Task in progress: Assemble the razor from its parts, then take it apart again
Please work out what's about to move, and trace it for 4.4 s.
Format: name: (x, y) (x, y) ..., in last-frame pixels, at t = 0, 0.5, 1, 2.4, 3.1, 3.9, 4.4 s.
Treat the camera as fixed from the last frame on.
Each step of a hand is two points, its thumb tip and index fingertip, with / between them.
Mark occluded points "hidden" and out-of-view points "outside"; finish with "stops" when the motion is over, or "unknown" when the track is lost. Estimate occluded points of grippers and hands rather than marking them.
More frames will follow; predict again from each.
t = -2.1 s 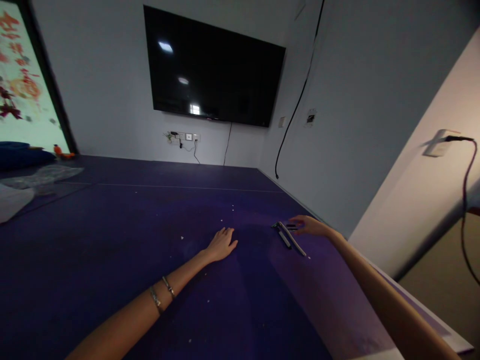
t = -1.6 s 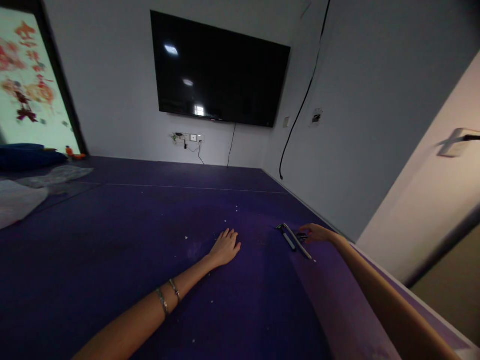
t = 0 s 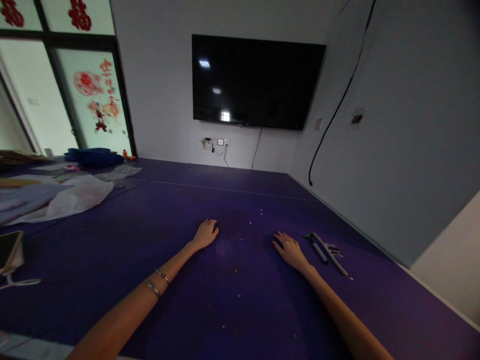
grey razor with black head: (318, 249) (318, 249) (318, 249) (300, 232) (258, 225) (241, 235) (240, 234)
long curved white stick: (330, 254) (330, 254) (330, 254) (330, 254) (330, 254) (321, 241) (330, 253)
left hand: (217, 228)/(217, 223) (217, 231)/(217, 225) (217, 231)/(217, 225) (231, 223)/(234, 224) (265, 225)/(261, 239) (242, 232)/(239, 235) (244, 234)/(238, 235)
right hand: (274, 243)/(273, 236) (275, 243)/(273, 236) (277, 243)/(275, 236) (301, 237)/(299, 239) (267, 238)/(261, 237) (321, 249)/(316, 248) (338, 257)/(337, 256)

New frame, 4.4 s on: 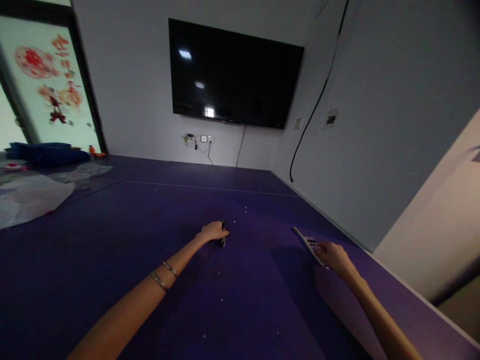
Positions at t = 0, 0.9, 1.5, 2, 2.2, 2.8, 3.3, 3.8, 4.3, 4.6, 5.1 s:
long curved white stick: (309, 246) (280, 236) (233, 230) (233, 236) stops
small dark razor blade pack: (312, 242) (312, 242) (312, 242) (312, 242) (312, 242) (314, 240) (311, 241) (256, 230) (243, 229) stops
left hand: (228, 234)/(221, 236) (227, 239)/(221, 241) (227, 236)/(222, 239) (215, 225)/(214, 228) (212, 225)/(210, 224) (212, 228)/(208, 224) stops
right hand: (315, 249)/(315, 249) (282, 245)/(285, 252) (232, 239)/(235, 241) (245, 232)/(250, 236) (268, 230)/(270, 231) (311, 245)/(311, 236) (306, 243)/(307, 234) (253, 235)/(255, 222) (239, 234)/(242, 222) (239, 235)/(243, 221) (243, 234)/(244, 221)

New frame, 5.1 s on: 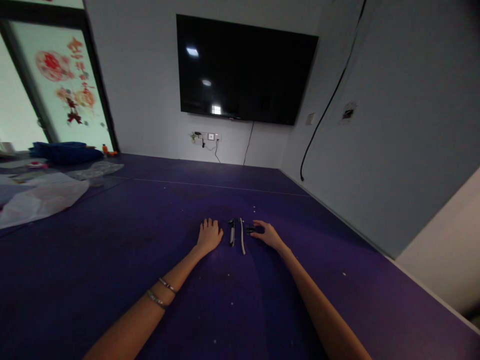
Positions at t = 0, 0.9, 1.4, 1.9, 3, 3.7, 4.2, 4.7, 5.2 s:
grey razor with black head: (232, 233) (232, 233) (232, 233) (232, 233) (230, 226) (222, 228) (218, 229) stops
left hand: (221, 229)/(217, 224) (221, 229)/(217, 219) (220, 229)/(218, 223) (220, 224)/(219, 224) (231, 217)/(232, 223) unknown
right hand: (252, 234)/(253, 221) (276, 236)/(272, 231) stops

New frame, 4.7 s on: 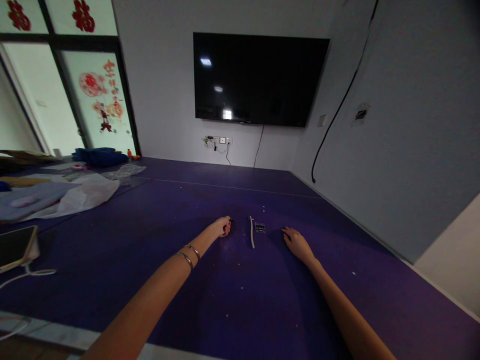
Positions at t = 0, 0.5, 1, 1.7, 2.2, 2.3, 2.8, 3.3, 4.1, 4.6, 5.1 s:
grey razor with black head: (229, 225) (229, 224) (236, 216) (241, 220) (244, 221) (243, 221) (244, 213) stops
long curved white stick: (251, 232) (251, 232) (251, 232) (251, 232) (253, 231) (255, 227) (269, 202) (259, 212) (261, 210) (258, 213) (262, 210)
left hand: (233, 218)/(231, 222) (232, 217)/(231, 222) (239, 209)/(240, 217) (247, 213)/(247, 216) (251, 220)/(246, 217) stops
right hand: (285, 235)/(281, 230) (285, 236)/(281, 230) (285, 235)/(281, 230) (260, 230)/(264, 235) (253, 232)/(255, 235) (257, 228)/(258, 234) (282, 209)/(276, 206) (273, 213)/(269, 211) stops

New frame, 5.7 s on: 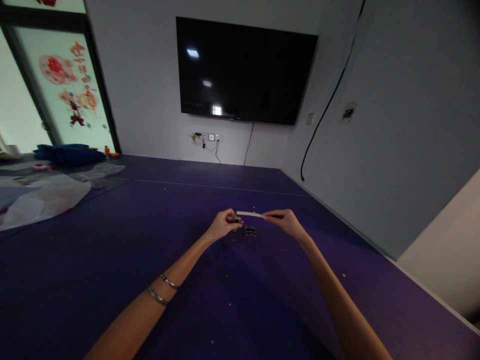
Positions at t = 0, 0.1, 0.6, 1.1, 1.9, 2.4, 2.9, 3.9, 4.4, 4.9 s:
long curved white stick: (252, 214) (253, 216) (254, 215) (255, 217) (256, 217) (254, 216) (251, 216) (260, 198) (256, 213) (247, 233)
left hand: (242, 226)/(234, 222) (243, 226)/(234, 222) (243, 226)/(235, 221) (243, 227)/(235, 222) (243, 227)/(235, 223) (243, 228)/(235, 223) (244, 228)/(235, 223) (243, 225)/(234, 221) (234, 215)/(234, 219) (234, 218)/(236, 221)
right hand: (265, 218)/(262, 216) (265, 219)/(262, 217) (267, 220)/(264, 218) (267, 220)/(265, 218) (268, 221)/(264, 219) (267, 220)/(264, 218) (265, 219)/(262, 217) (270, 207)/(267, 204) (257, 219)/(255, 217) (247, 238)/(246, 227)

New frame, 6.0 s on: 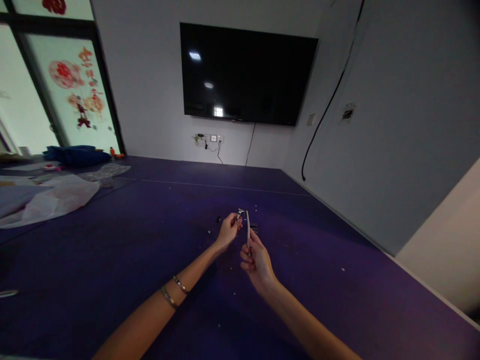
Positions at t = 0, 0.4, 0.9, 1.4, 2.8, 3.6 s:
long curved white stick: (248, 229) (248, 228) (249, 227) (249, 227) (249, 229) (266, 209)
right hand: (247, 238)/(246, 227) (248, 236)/(247, 226) (248, 236)/(248, 225) (248, 236)/(248, 225) (249, 237)/(248, 228) (267, 216)/(261, 223)

